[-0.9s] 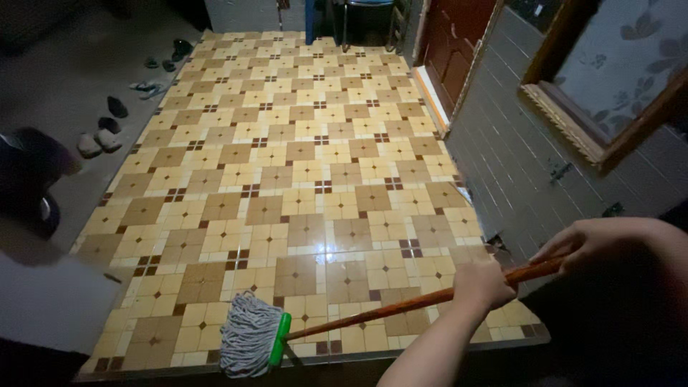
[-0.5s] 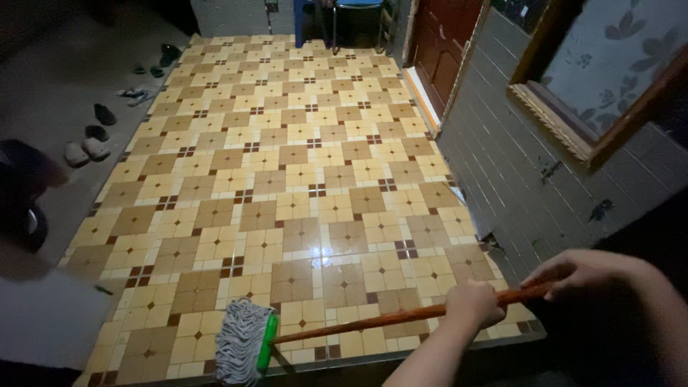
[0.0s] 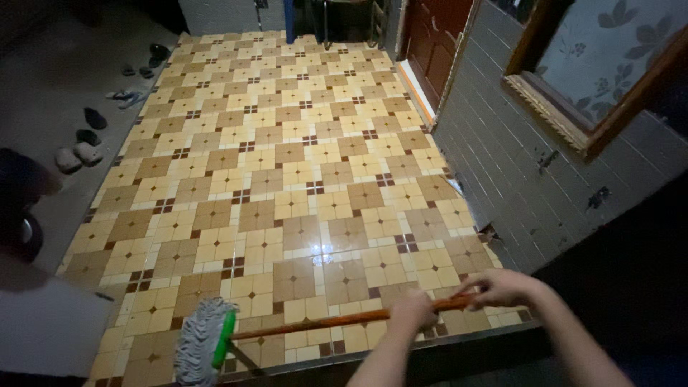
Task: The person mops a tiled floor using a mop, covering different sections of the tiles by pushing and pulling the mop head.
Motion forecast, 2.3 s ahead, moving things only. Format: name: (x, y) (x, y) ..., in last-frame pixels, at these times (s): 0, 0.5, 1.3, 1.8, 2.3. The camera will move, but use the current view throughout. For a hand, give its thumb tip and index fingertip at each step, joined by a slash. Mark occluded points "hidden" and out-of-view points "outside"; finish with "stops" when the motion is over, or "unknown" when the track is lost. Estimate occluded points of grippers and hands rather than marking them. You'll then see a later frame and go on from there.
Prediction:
string mop with wooden handle and green clamp: (320, 322) (285, 329) (466, 322) (571, 350) (563, 365)
left hand: (432, 318)/(423, 312) (391, 311)/(382, 310) (629, 353)/(607, 331) outside outside
right hand: (471, 311)/(455, 299) (422, 311)/(409, 294) outside/(676, 331) outside outside

